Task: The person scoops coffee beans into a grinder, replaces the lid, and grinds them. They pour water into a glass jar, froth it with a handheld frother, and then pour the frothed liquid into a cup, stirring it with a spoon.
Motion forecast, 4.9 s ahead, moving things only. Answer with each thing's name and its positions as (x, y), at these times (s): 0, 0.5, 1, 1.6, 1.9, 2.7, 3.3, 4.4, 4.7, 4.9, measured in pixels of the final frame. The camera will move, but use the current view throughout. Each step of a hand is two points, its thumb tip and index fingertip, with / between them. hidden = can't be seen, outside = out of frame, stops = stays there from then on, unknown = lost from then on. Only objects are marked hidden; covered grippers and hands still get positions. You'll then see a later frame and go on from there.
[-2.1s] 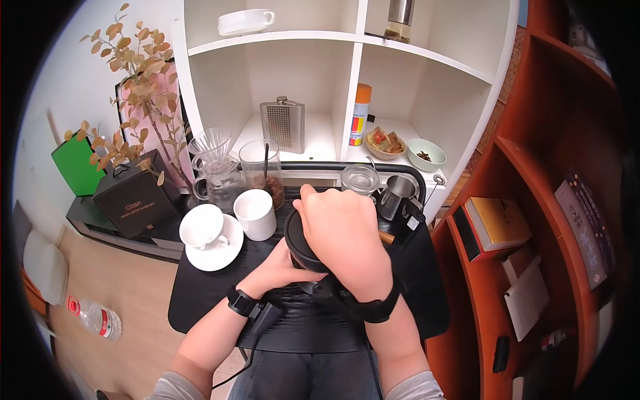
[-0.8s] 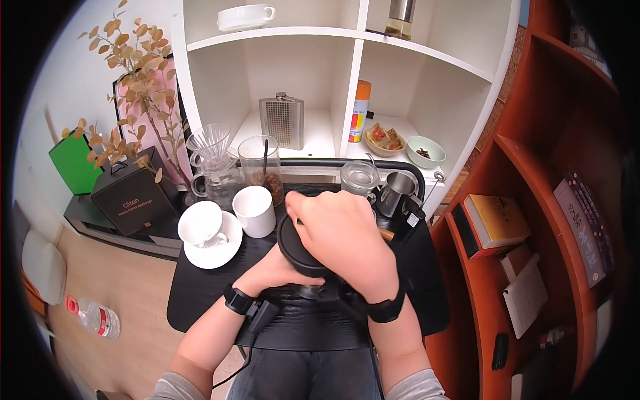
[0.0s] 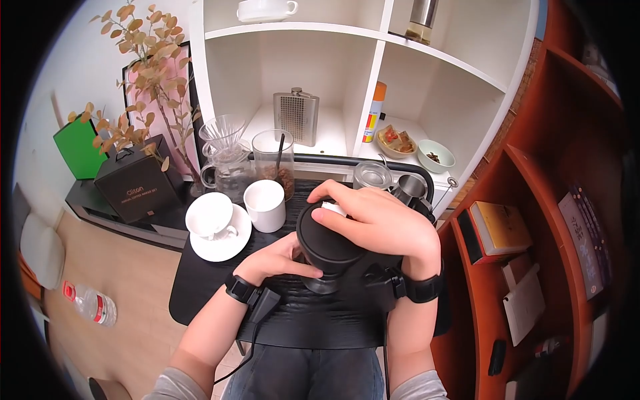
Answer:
left hand: (321, 278)/(334, 243) (334, 287)/(343, 235) (328, 276)/(336, 227) (327, 285)/(340, 246) (344, 275)/(343, 231) (336, 279)/(344, 246) (335, 280)/(345, 244) (337, 280)/(343, 246) stops
right hand: (320, 214)/(323, 205) (329, 205)/(355, 222) (324, 209)/(349, 212) (323, 219)/(339, 220) (333, 202)/(347, 214) (345, 233)/(332, 205) (327, 221)/(373, 218) (354, 234)/(335, 221) (353, 242)/(335, 219) (356, 247)/(336, 222)

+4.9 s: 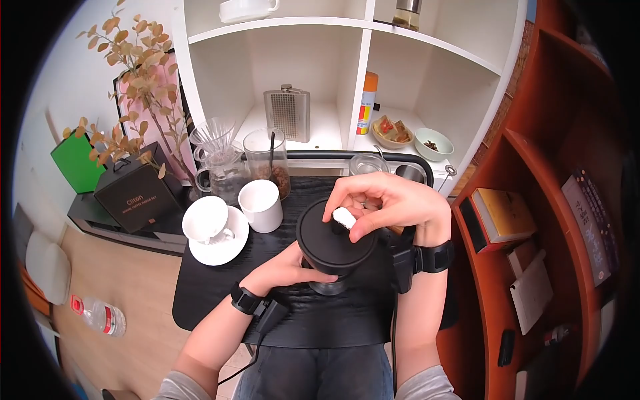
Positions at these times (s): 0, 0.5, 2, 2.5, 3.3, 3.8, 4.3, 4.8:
left hand: (333, 282)/(341, 247) (334, 281)/(338, 233) (336, 281)/(339, 236) (336, 279)/(338, 235) stops
right hand: (350, 244)/(327, 220) (322, 241)/(354, 209) (349, 242)/(314, 206) (341, 239)/(328, 211) (319, 222)/(372, 218) (346, 226)/(354, 208) (338, 221)/(327, 203) (336, 221)/(325, 191)

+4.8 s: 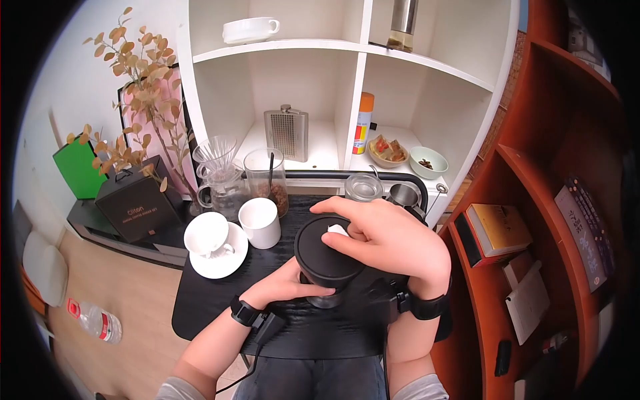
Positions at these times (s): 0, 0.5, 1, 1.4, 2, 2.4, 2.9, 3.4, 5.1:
right hand: (329, 238)/(319, 210) (344, 246)/(323, 226) (341, 258)/(326, 235) (316, 246)/(348, 223) (311, 232)/(345, 222) (314, 224)/(319, 206) (319, 208)/(318, 206) (339, 245)/(320, 212) (327, 252)/(335, 226)

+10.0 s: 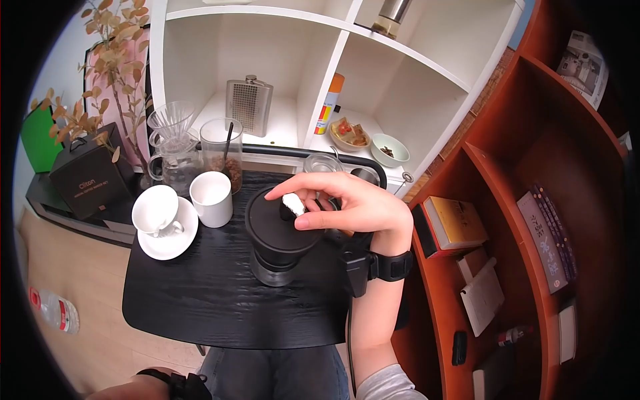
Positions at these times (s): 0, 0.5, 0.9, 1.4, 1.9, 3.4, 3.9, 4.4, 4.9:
right hand: (297, 228)/(274, 200) (295, 229)/(271, 200) (297, 230)/(272, 200) (296, 228)/(280, 202) (265, 198)/(303, 202) (278, 213)/(287, 186) (276, 185)/(303, 175) (310, 228)/(300, 196) (301, 233)/(278, 203)

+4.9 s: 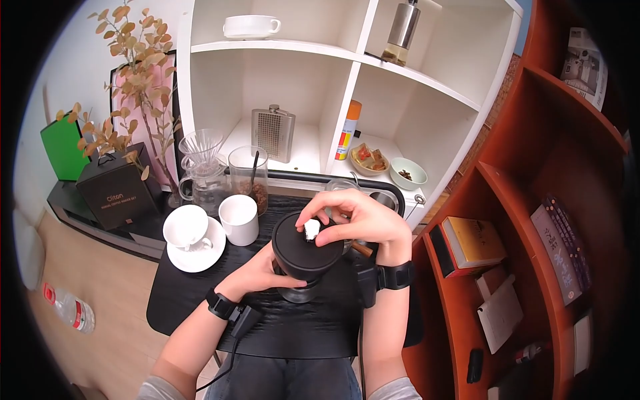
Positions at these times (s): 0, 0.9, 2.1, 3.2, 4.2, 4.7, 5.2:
right hand: (318, 249)/(299, 224) (299, 201)/(298, 195) (301, 227)/(335, 221) (318, 240)/(300, 219) (287, 215)/(317, 212) (299, 194)/(294, 189) (322, 245)/(304, 216)

